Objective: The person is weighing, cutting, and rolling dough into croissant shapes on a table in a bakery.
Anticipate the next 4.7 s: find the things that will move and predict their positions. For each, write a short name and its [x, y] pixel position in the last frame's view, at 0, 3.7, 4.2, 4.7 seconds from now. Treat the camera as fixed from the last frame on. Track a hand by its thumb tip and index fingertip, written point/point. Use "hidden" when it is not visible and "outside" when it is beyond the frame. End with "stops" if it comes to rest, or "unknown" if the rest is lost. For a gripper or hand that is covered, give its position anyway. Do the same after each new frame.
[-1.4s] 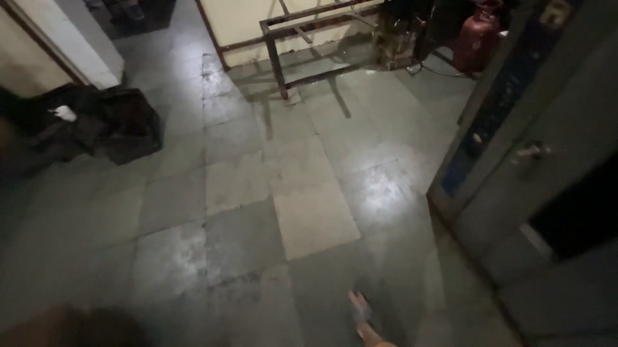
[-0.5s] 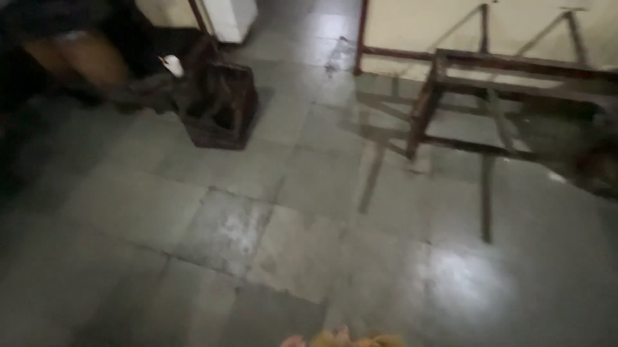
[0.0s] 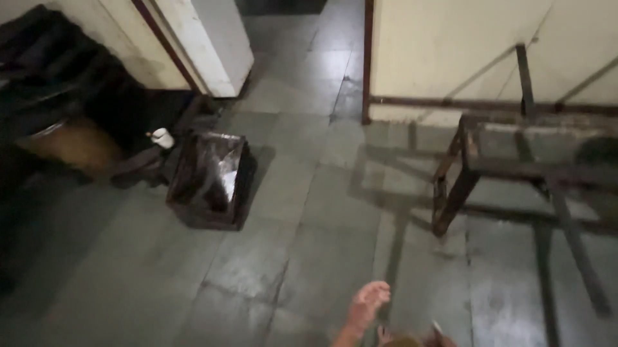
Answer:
right hand: [422, 297]/[405, 306] outside outside outside

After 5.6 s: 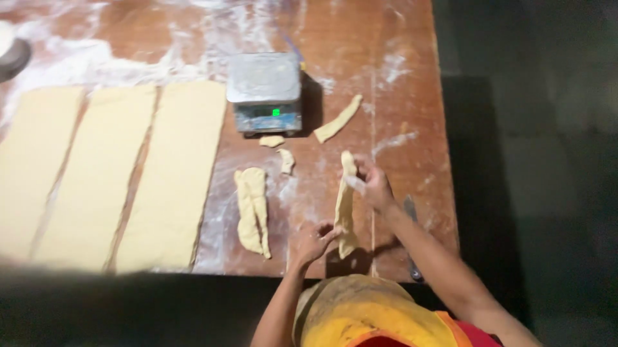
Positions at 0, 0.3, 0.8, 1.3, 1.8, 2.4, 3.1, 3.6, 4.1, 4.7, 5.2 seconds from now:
long triangular dough piece (croissant): [345, 207] [350, 191] [352, 185] [348, 189] [348, 189] [348, 186] stops
black-handled knife: [412, 236] [412, 236] [401, 246] [348, 249] [344, 255] [395, 234] stops
left hand: [338, 233]/[335, 228] [340, 221]/[338, 214] [332, 223]/[342, 212] [325, 229]/[334, 221] [326, 230]/[334, 220] [327, 224]/[334, 209] [324, 239]/[335, 221] [338, 231]/[334, 202] [318, 221]/[330, 209] [318, 219]/[328, 208] [319, 235]/[334, 218]
right hand: [344, 180]/[345, 162] [373, 202]/[381, 189] [389, 256]/[399, 253] [342, 269]/[354, 259] [342, 274]/[352, 265] [347, 230]/[357, 216] [332, 250]/[343, 228] [334, 234]/[348, 210] [341, 222]/[346, 212] [357, 221]/[357, 217] [356, 233]/[356, 230]

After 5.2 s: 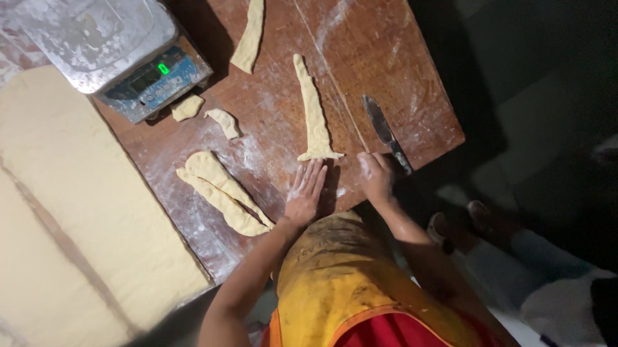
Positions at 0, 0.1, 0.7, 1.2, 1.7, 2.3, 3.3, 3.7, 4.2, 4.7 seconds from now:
long triangular dough piece (croissant): [315, 118] [319, 119] [313, 109] [310, 105] [313, 122] [311, 133] [310, 126] [310, 121] [307, 115] [306, 113]
left hand: [318, 191]/[324, 166] [323, 187]/[325, 163] [327, 171]/[313, 141] [317, 157]/[305, 130] [315, 171]/[321, 154] [320, 193]/[325, 179] [325, 190]/[310, 163] [323, 176]/[302, 146] [319, 169]/[296, 139] [315, 166]/[295, 136]
right hand: [353, 165]/[352, 162] [355, 163]/[354, 156] [327, 169]/[330, 137] [327, 151]/[329, 123] [316, 107]/[321, 91] [295, 84]/[298, 68] [323, 193]/[326, 161] [323, 175]/[327, 141] [322, 164]/[326, 129] [324, 164]/[324, 128]

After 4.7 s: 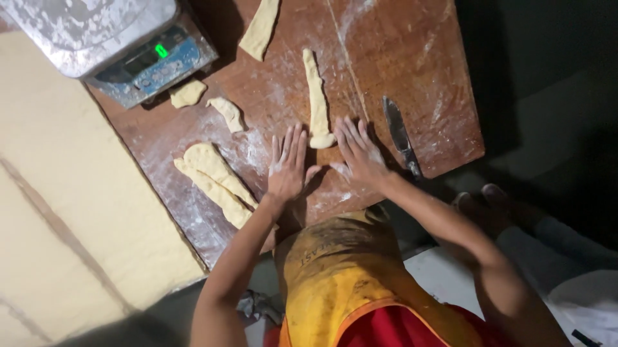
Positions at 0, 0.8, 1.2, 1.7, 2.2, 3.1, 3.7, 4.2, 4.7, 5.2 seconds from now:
long triangular dough piece (croissant): [319, 109] [317, 100] [316, 101] [317, 94] [318, 107] [319, 118] [318, 105] [317, 97] [315, 89] [315, 78]
left hand: [322, 167]/[304, 133] [322, 155]/[301, 118] [322, 157]/[302, 120] [317, 143]/[302, 107] [323, 168]/[321, 142] [333, 178]/[311, 144] [327, 161]/[307, 124] [321, 147]/[302, 109] [321, 133]/[300, 95] [321, 120]/[297, 79]
right hand: [331, 164]/[337, 128] [327, 153]/[330, 115] [330, 156]/[332, 119] [331, 144]/[338, 104] [330, 169]/[327, 139] [330, 187]/[332, 147] [326, 161]/[330, 121] [325, 147]/[331, 106] [323, 136]/[330, 92] [322, 119]/[330, 72]

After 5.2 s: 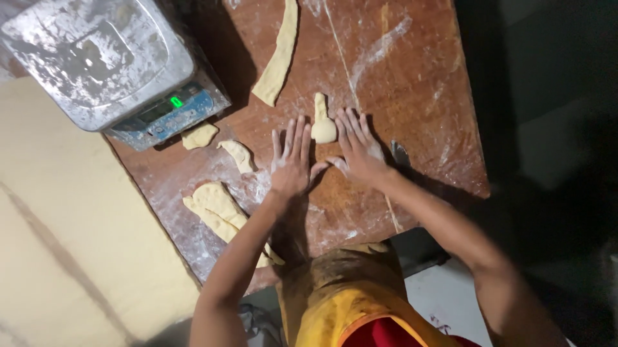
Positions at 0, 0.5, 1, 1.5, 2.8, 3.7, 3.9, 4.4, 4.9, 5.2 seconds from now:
long triangular dough piece (croissant): [323, 126] [321, 112] [321, 105] [328, 122] [332, 168] [330, 167] [331, 172] [330, 163] [328, 150] [326, 136]
left hand: [328, 166]/[306, 127] [328, 155]/[304, 114] [330, 142]/[305, 103] [338, 144]/[319, 106] [320, 194]/[334, 176] [330, 203]/[315, 173] [329, 209]/[315, 180] [333, 200]/[314, 166] [331, 185]/[309, 152] [331, 168]/[308, 133]
right hand: [329, 164]/[338, 121] [329, 151]/[338, 106] [331, 140]/[339, 97] [344, 105]/[340, 86] [326, 112]/[322, 108] [339, 202]/[346, 171] [340, 214]/[346, 182] [338, 204]/[347, 170] [337, 189]/[346, 153] [333, 166]/[344, 128]

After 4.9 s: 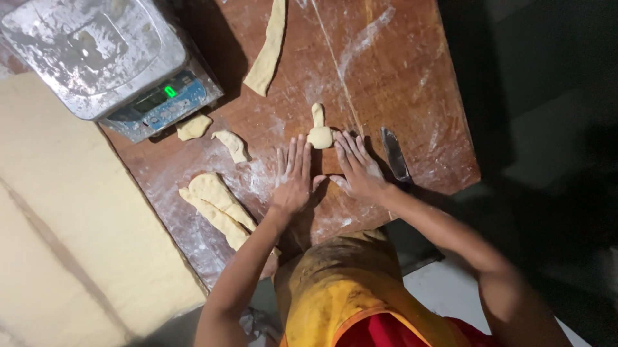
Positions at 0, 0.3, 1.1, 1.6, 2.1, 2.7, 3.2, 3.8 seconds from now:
long triangular dough piece (croissant): [321, 135] [318, 121] [320, 115] [323, 130] [329, 122] stops
black-handled knife: [398, 161] [398, 161] [398, 161] [398, 161] [398, 161] [384, 135] [377, 109] [395, 98]
left hand: [324, 170]/[302, 137] [324, 152]/[300, 119] [322, 135]/[303, 101] [320, 150]/[321, 121] [326, 135]/[321, 111] [316, 147]/[319, 118] [314, 146]/[319, 118] [312, 143]/[316, 117]
right hand: [330, 174]/[337, 136] [326, 151]/[335, 112] [334, 120]/[333, 98] [320, 111]/[316, 104] [333, 103]/[324, 83] [382, 141]/[386, 132] [376, 107]/[371, 106] [345, 145]/[346, 119]

